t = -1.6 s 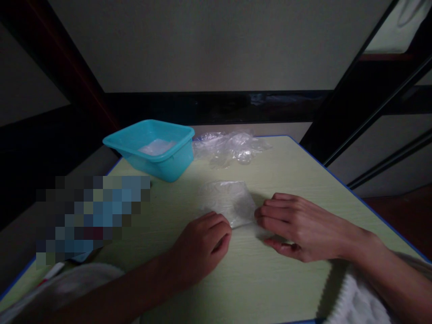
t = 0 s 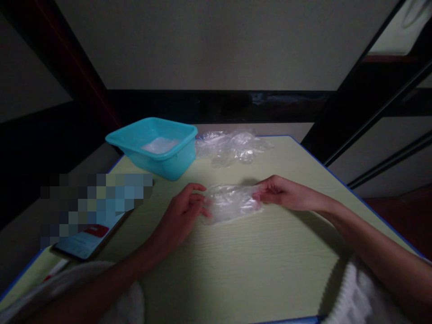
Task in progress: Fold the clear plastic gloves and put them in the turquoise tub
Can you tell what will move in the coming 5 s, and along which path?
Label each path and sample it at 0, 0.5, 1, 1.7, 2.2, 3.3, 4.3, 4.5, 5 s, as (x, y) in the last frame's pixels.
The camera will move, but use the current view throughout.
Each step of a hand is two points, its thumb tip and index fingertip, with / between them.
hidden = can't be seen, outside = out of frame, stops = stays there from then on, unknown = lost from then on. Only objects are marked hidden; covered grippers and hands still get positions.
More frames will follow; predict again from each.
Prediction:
left hand: (202, 201)/(205, 193) (207, 204)/(198, 181) (206, 207)/(197, 176) (207, 206)/(199, 178) (205, 206)/(198, 177) (229, 219)/(229, 191) (227, 222)/(233, 195) (227, 222)/(233, 198) (221, 220)/(219, 195)
right hand: (251, 199)/(263, 209) (248, 192)/(253, 186) (250, 188)/(254, 176) (248, 193)/(242, 178) (240, 227)/(234, 188) (234, 230)/(229, 187) (228, 232)/(226, 189) stops

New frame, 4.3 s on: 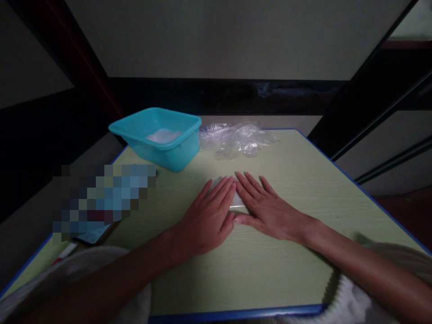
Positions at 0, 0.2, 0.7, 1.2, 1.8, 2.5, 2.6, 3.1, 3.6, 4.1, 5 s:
clear plastic glove: (234, 195) (233, 196) (230, 196) (233, 194) (232, 190) (231, 186) stops
left hand: (231, 213)/(237, 188) (230, 214)/(236, 190) (225, 212)/(222, 188) (226, 213)/(226, 187) (228, 216)/(238, 202) (230, 225)/(243, 203) (233, 230)/(245, 205) (234, 233)/(243, 205) unknown
right hand: (231, 223)/(230, 182) (230, 226)/(230, 183) (231, 224)/(230, 183) (247, 191)/(240, 169) (261, 188)/(246, 183) (260, 195)/(260, 197) (258, 192)/(261, 195) (256, 188)/(261, 194) (260, 190)/(253, 192) (272, 189)/(250, 192) (270, 189)/(249, 191)

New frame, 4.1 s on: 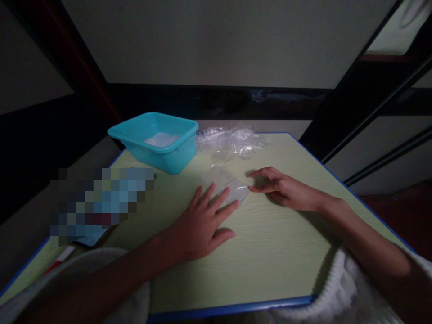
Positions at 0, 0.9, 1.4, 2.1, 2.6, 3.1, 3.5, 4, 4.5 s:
clear plastic glove: (225, 185) (227, 185) (225, 187) (225, 190) (223, 190) (224, 190) (224, 189) (226, 190) (254, 204)
left hand: (230, 233)/(238, 205) (214, 203)/(212, 182) (205, 191)/(204, 173) (222, 213)/(227, 215) (223, 213)/(224, 218) (223, 211)/(221, 211) (220, 203)/(219, 210) (221, 204)/(223, 206) (235, 216)/(235, 210)
right hand: (266, 189)/(245, 193) (264, 190)/(245, 192) (256, 202)/(241, 197) (247, 208)/(247, 210) (240, 211)/(242, 210) (244, 203)/(243, 207) (242, 202)/(243, 203) (242, 201)/(240, 201) (278, 186)/(284, 194)

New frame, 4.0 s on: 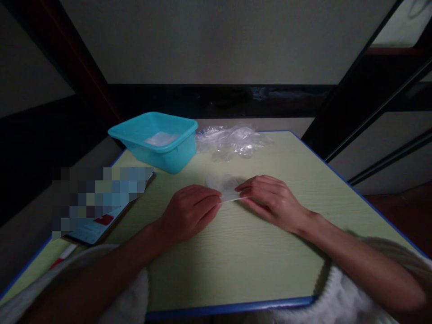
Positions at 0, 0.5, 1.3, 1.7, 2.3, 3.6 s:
clear plastic glove: (225, 189) (251, 203) (243, 201) (247, 206) (231, 198) (228, 197)
left hand: (219, 203)/(222, 205) (233, 215)/(234, 209) (234, 238)/(229, 249) (235, 202)/(237, 208) (226, 198)/(230, 206) (236, 202)/(230, 199)
right hand: (241, 200)/(239, 200) (276, 184)/(281, 192) (248, 170)/(256, 179) (256, 169)/(261, 182) (238, 191)/(238, 189) (230, 195)/(223, 190)

